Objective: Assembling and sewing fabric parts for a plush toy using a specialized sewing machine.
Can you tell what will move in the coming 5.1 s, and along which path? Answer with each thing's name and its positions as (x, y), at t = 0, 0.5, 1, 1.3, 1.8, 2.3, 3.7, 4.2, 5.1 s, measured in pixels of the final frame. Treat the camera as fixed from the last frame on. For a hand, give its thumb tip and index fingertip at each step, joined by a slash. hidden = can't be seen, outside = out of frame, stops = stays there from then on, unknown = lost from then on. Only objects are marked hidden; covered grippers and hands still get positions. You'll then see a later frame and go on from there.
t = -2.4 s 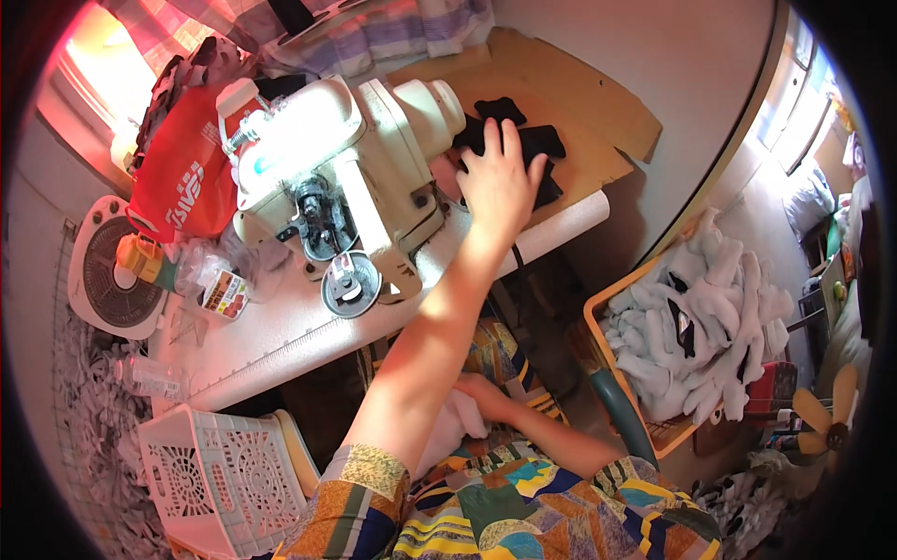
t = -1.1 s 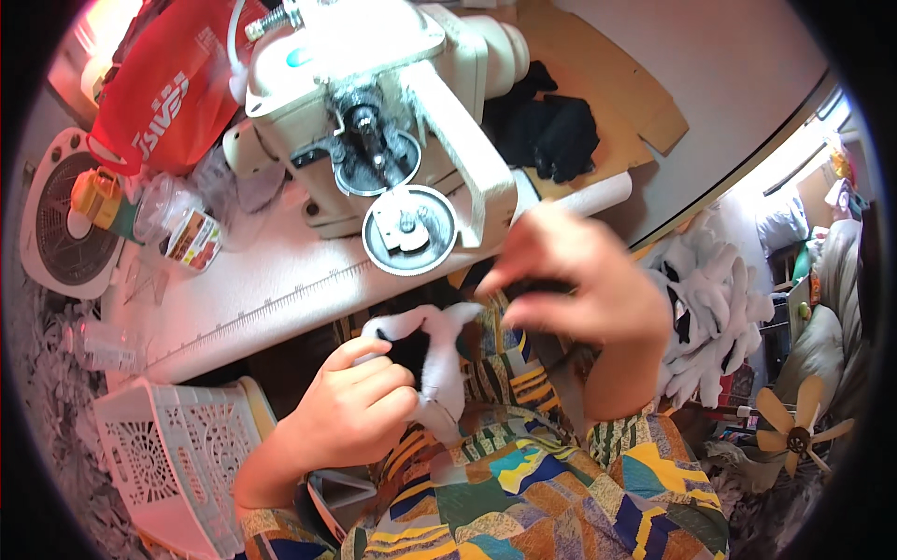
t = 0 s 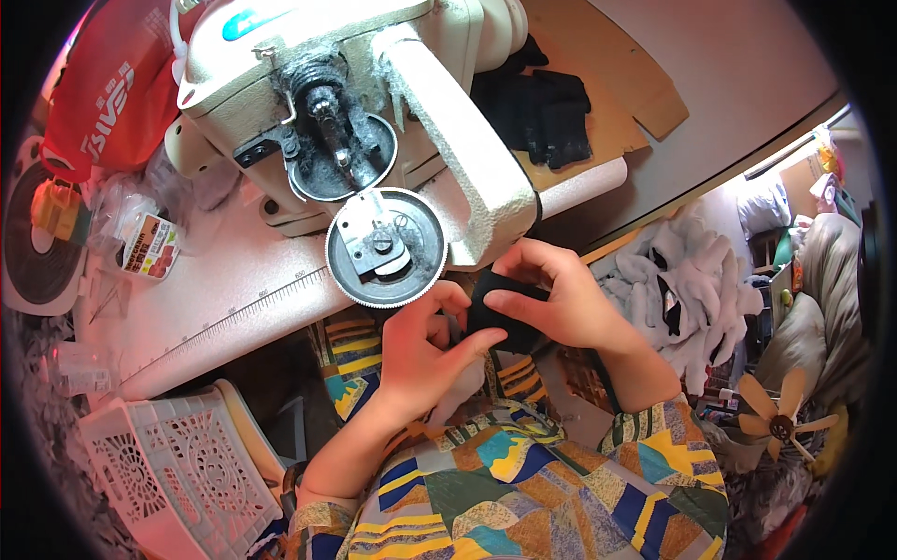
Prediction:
white fleece glove-shaped piece: (457, 385) (443, 386) (448, 389) (439, 398) (436, 408) (417, 360) (449, 402) (476, 434) (429, 376)
black fabric cuff: (505, 308) (465, 315) (472, 332) (460, 348) (435, 361) (499, 304) (449, 375) (466, 406) (442, 398)
left hand: (491, 333)/(466, 316) (421, 317)/(432, 298) (465, 379)/(464, 355) (394, 332)/(434, 321) (385, 339)/(416, 326) (394, 386)/(354, 355) (404, 428)/(407, 424) (416, 436)/(425, 436) (421, 459)/(417, 443)
right hand: (490, 301)/(496, 280) (532, 291)/(529, 286) (492, 360)/(497, 322) (491, 390)/(496, 368) (490, 404)/(458, 373) (525, 315)/(496, 289) (479, 442)/(487, 392) (514, 479)/(522, 417) (474, 443)/(473, 420)

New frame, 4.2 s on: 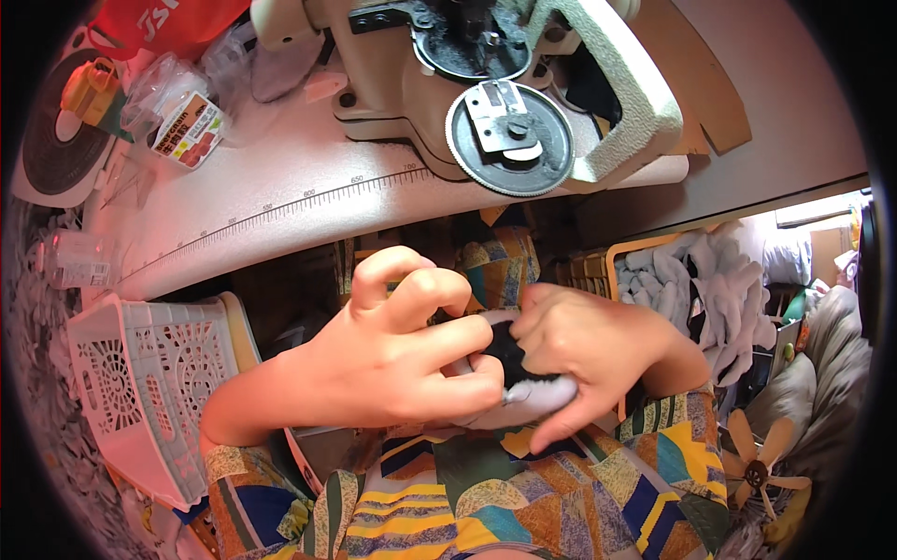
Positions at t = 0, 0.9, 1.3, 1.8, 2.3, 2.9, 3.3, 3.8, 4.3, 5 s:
white fleece glove-shaped piece: (519, 385) (485, 311) (483, 300) (474, 304) (472, 301) (464, 316) (469, 310) (478, 288) (415, 234) (443, 227)
black fabric cuff: (507, 356) (492, 338) (489, 340) (477, 343) (472, 346) (471, 371) (470, 362) (438, 249) (399, 113) (419, 103)
left hand: (454, 376)/(469, 377) (457, 403)/(461, 382) (456, 397)/(451, 385) (456, 399)/(452, 382) (454, 397)/(471, 376) (454, 408)/(453, 419) (456, 404)/(441, 420) (454, 256)/(453, 238) (415, 154)/(427, 106) (422, 140)/(441, 108)
right hand: (544, 443)/(564, 378) (516, 395)/(521, 369) (539, 376)/(552, 344) (533, 375)/(522, 357) (527, 376)/(531, 360) (543, 377)/(563, 387) (536, 363)/(531, 356) (512, 247)/(514, 222) (505, 144)/(501, 117) (644, 184)/(673, 177)

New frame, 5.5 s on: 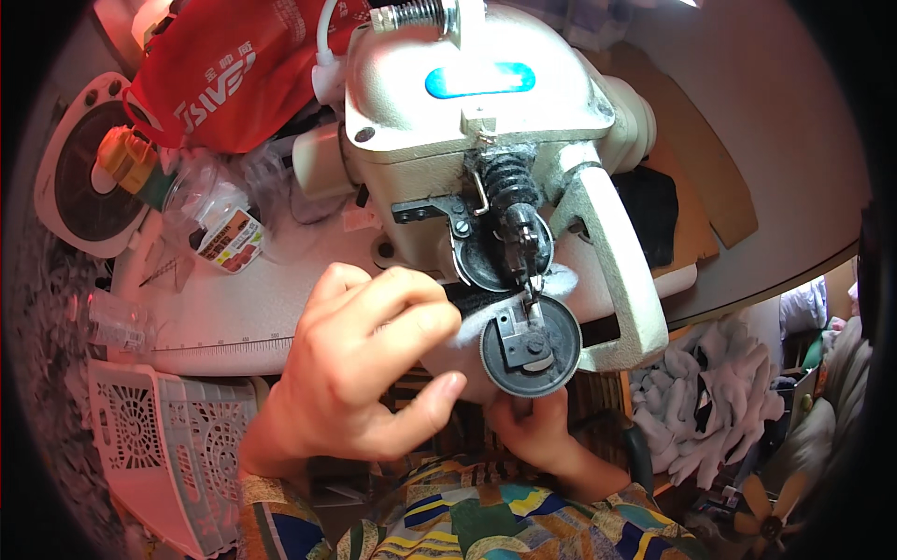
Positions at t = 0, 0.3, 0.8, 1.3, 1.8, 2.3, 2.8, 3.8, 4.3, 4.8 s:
white fleece glove-shaped piece: (465, 357) (459, 355) (460, 356) (467, 357) (465, 355) (476, 371) (460, 365) (479, 391) (458, 375) (458, 372)
left hand: (442, 376)/(432, 323) (432, 324)/(424, 295) (422, 329)/(415, 310) (432, 338)/(422, 326) (423, 325)/(405, 316) (449, 346)/(426, 334) (419, 330)/(404, 309) (462, 344)/(445, 335) (428, 338)/(409, 313) (431, 335)/(415, 320)
right hand: (492, 396)/(493, 372) (495, 398)/(496, 372) (495, 397)/(495, 376) (495, 395)/(492, 373) (493, 398)/(488, 376) (503, 399)/(499, 367) (484, 389)/(490, 356) (508, 388)/(527, 331) (469, 401)/(475, 344) (470, 394)/(479, 351)

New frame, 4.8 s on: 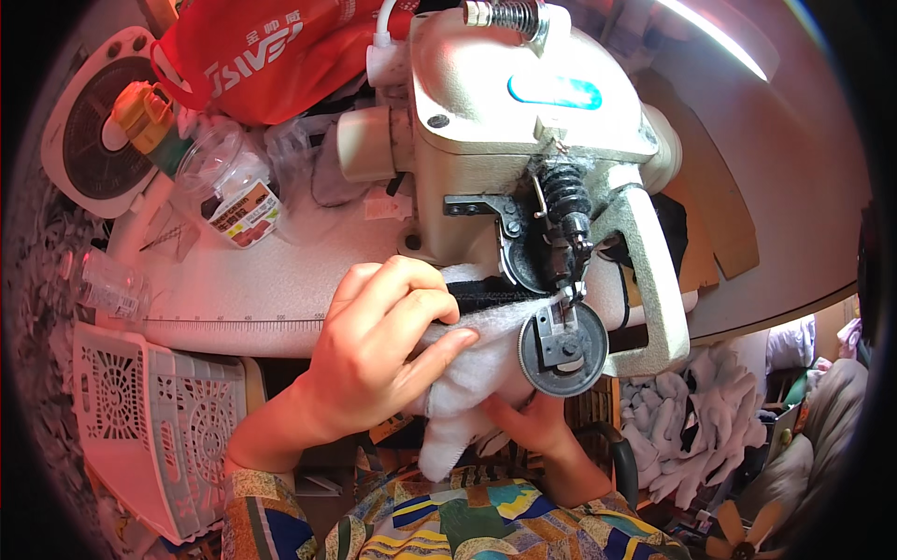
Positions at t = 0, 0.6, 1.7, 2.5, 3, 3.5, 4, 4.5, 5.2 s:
white fleece glove-shaped piece: (474, 371) (470, 375) (472, 369) (475, 376) (476, 383) (469, 367) (469, 366) (467, 366) (485, 391)
black fabric cuff: (481, 293) (481, 299) (477, 297) (508, 299) (505, 300) (478, 296) (472, 296) (472, 294) (521, 294)
left hand: (457, 332)/(447, 315) (457, 336)/(449, 319) (444, 328)/(442, 323) (447, 339)/(447, 294) (447, 360)/(452, 320) (434, 340)/(419, 313) (437, 332)/(420, 313) (431, 326)/(416, 317) (480, 317)/(491, 317)
right hand: (477, 395)/(491, 353) (486, 393)/(499, 338) (481, 398)/(495, 355) (469, 416)/(471, 350) (481, 426)/(475, 350) (476, 407)/(476, 341) (484, 404)/(479, 336) (478, 399)/(475, 345) (490, 401)/(496, 353)

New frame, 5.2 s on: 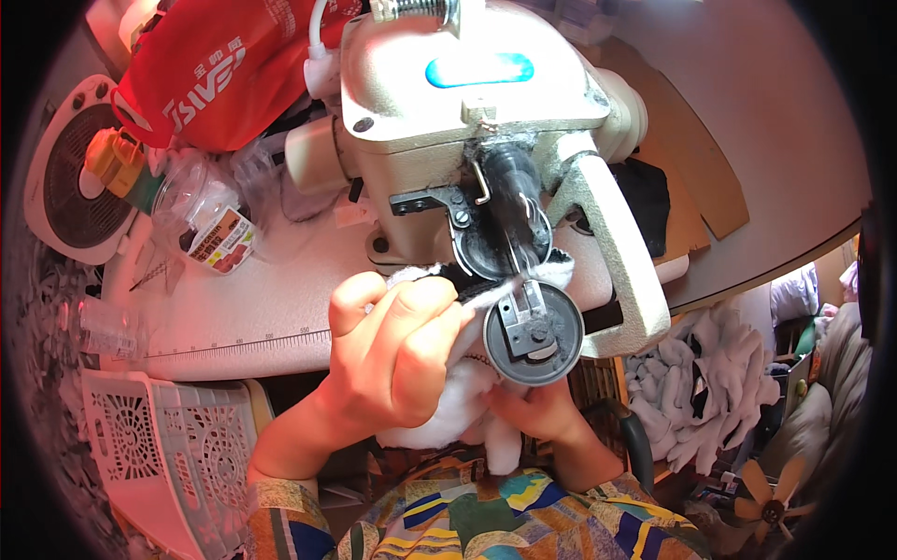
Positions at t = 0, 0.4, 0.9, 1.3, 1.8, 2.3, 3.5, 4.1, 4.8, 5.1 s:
white fleece glove-shaped piece: (462, 385) (471, 371) (468, 352) (465, 337) stops
black fabric cuff: (465, 284) (469, 277) (433, 282) (408, 298) stops
left hand: (453, 310)/(457, 310) (434, 308)/(420, 298) (379, 353)/(370, 345) (337, 423)/(353, 411) (368, 439)/(368, 422) (485, 457)/(501, 444) (505, 463)/(509, 447) (502, 467)/(511, 455) (494, 463)/(531, 455) (501, 471)/(522, 462)
right hand: (483, 392)/(484, 344) (499, 397)/(487, 345) (508, 376)/(548, 304) (529, 379)/(616, 322) (537, 379)/(626, 322) (488, 492)/(531, 453) (504, 471)/(532, 456) (519, 485)/(542, 461) (509, 475)/(539, 467) (507, 482)/(545, 473)

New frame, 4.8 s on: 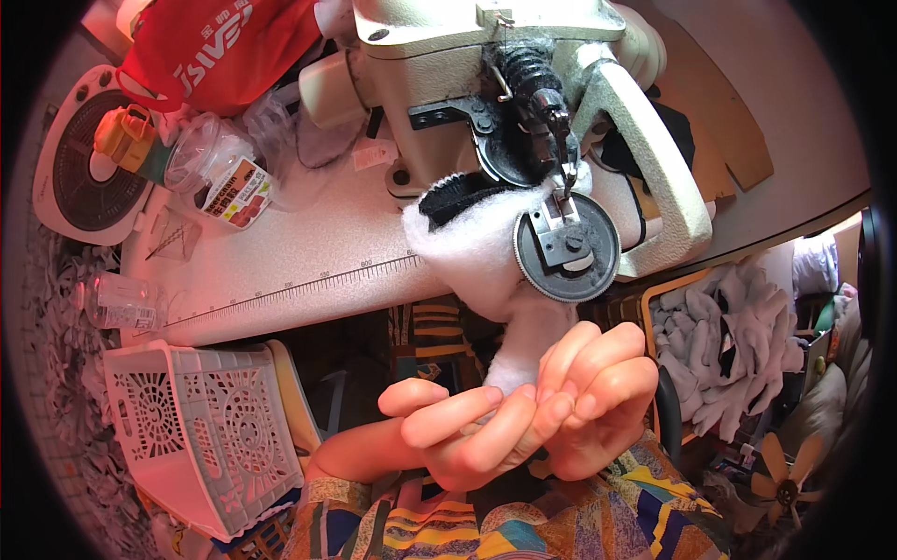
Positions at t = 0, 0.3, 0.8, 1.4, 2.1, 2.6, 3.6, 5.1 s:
left hand: (523, 405)/(563, 395) (530, 415)/(553, 402) (545, 406)/(557, 399) (526, 402)/(547, 378) (543, 408)/(545, 409) (538, 416)/(564, 402) (523, 446)/(576, 398) (544, 415)/(567, 403)
right hand: (540, 415)/(573, 406) (538, 423)/(580, 412) (534, 414)/(573, 412) (538, 410)/(563, 393) (548, 428)/(578, 418) (543, 424)/(582, 413) (550, 425)/(587, 416) (576, 419)/(594, 401)

